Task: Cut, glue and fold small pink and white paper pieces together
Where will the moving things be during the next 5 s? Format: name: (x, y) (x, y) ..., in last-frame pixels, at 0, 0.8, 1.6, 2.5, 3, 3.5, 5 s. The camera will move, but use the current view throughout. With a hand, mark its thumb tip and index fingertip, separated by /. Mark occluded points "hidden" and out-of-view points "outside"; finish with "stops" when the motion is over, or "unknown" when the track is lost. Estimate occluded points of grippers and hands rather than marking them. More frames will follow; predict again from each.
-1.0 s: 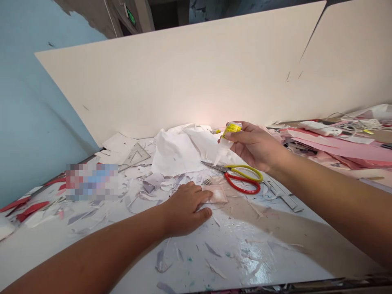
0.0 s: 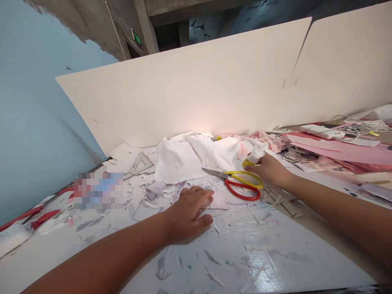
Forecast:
small pale pink paper rectangle: (218, 201) (218, 201) (218, 201) (217, 202) (215, 200) (210, 196) (212, 201)
left hand: (211, 218)/(215, 197) (212, 222)/(213, 192) (213, 223)/(214, 190) (214, 222)/(215, 192) (209, 207)/(209, 188) (197, 202)/(203, 184) (201, 203)/(203, 187)
right hand: (245, 167)/(247, 165) (241, 168)/(250, 168) (256, 156)/(274, 135) (233, 205)/(223, 198) (233, 203)/(223, 197) (224, 196)/(221, 183) (221, 194)/(220, 186)

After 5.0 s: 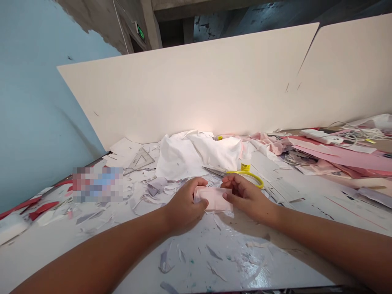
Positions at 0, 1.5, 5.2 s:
red and yellow scissors: (233, 174) (242, 185) (364, 94)
left hand: (203, 200)/(206, 185) (182, 165)/(191, 152) (185, 121)/(189, 120)
right hand: (224, 192)/(223, 184) (254, 198)/(260, 199) (304, 119)/(325, 120)

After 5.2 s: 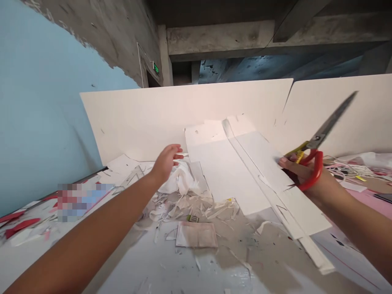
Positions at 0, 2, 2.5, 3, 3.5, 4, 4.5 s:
red and yellow scissors: (312, 147) hidden (233, 203) (229, 205) (220, 201) (214, 209) (217, 224)
large white cardboard sheet: (245, 171) (196, 165) (199, 171) (199, 172) (202, 166) (206, 158) (202, 172)
left hand: (177, 149)/(181, 147) (161, 175)/(154, 177) (163, 178)/(155, 181) (163, 182)/(158, 182) unknown

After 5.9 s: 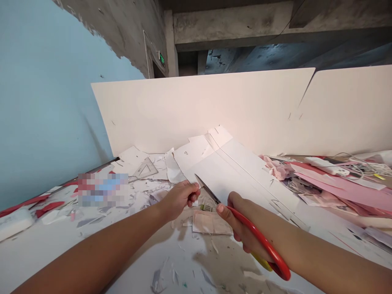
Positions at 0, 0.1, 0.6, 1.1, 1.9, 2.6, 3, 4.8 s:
red and yellow scissors: (236, 217) (235, 217) (237, 217) (235, 213) (240, 215) (237, 214) (236, 213) (232, 209)
right hand: (219, 203)/(235, 220) (218, 204)/(236, 220) (218, 207)/(240, 222) (218, 209)/(238, 221) (222, 197)/(234, 214) (221, 205)/(238, 220) (218, 209)/(236, 221) (213, 195)/(225, 206)

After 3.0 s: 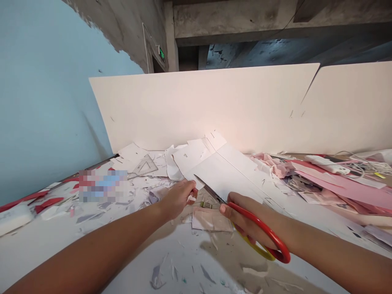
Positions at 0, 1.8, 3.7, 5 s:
red and yellow scissors: (236, 211) (232, 206) (261, 197) hidden
large white cardboard sheet: (222, 167) hidden (196, 159) hidden
right hand: (219, 207)/(236, 218) (213, 192)/(225, 203) (263, 182)/(252, 202) unknown

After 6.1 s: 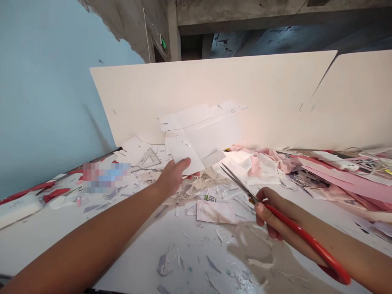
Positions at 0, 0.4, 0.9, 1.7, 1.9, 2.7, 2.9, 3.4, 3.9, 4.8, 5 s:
red and yellow scissors: (273, 211) (247, 204) (243, 202) (241, 202) (240, 201) (249, 198) (268, 194) (268, 194) (268, 194) (253, 197) (252, 197)
large white cardboard sheet: (201, 136) (204, 141) (201, 141) (199, 145) (199, 145) (208, 147) (218, 152) (208, 159) (212, 161) stops
small white cardboard strip: (214, 158) (221, 164) (221, 164) (220, 165) (219, 165) (224, 170) (233, 185) (232, 188) (226, 195) (199, 171) (200, 176)
left hand: (191, 160)/(194, 162) (199, 167)/(197, 173) (198, 169)/(200, 175) (199, 172)/(199, 177) (198, 172)/(197, 173) (200, 174)/(198, 176) (203, 176)/(203, 179) (197, 169)/(188, 167) (215, 198)/(215, 186) (198, 176)/(196, 181) (197, 179)/(191, 185)
right hand: (250, 199)/(258, 211) (230, 196)/(239, 205) (227, 194)/(239, 203) (227, 198)/(240, 204) (227, 201)/(235, 197) (240, 191)/(240, 181) (233, 185)/(237, 192) (231, 191)/(238, 194) (227, 196)/(232, 203) (251, 201)/(261, 204) (250, 199)/(259, 203)

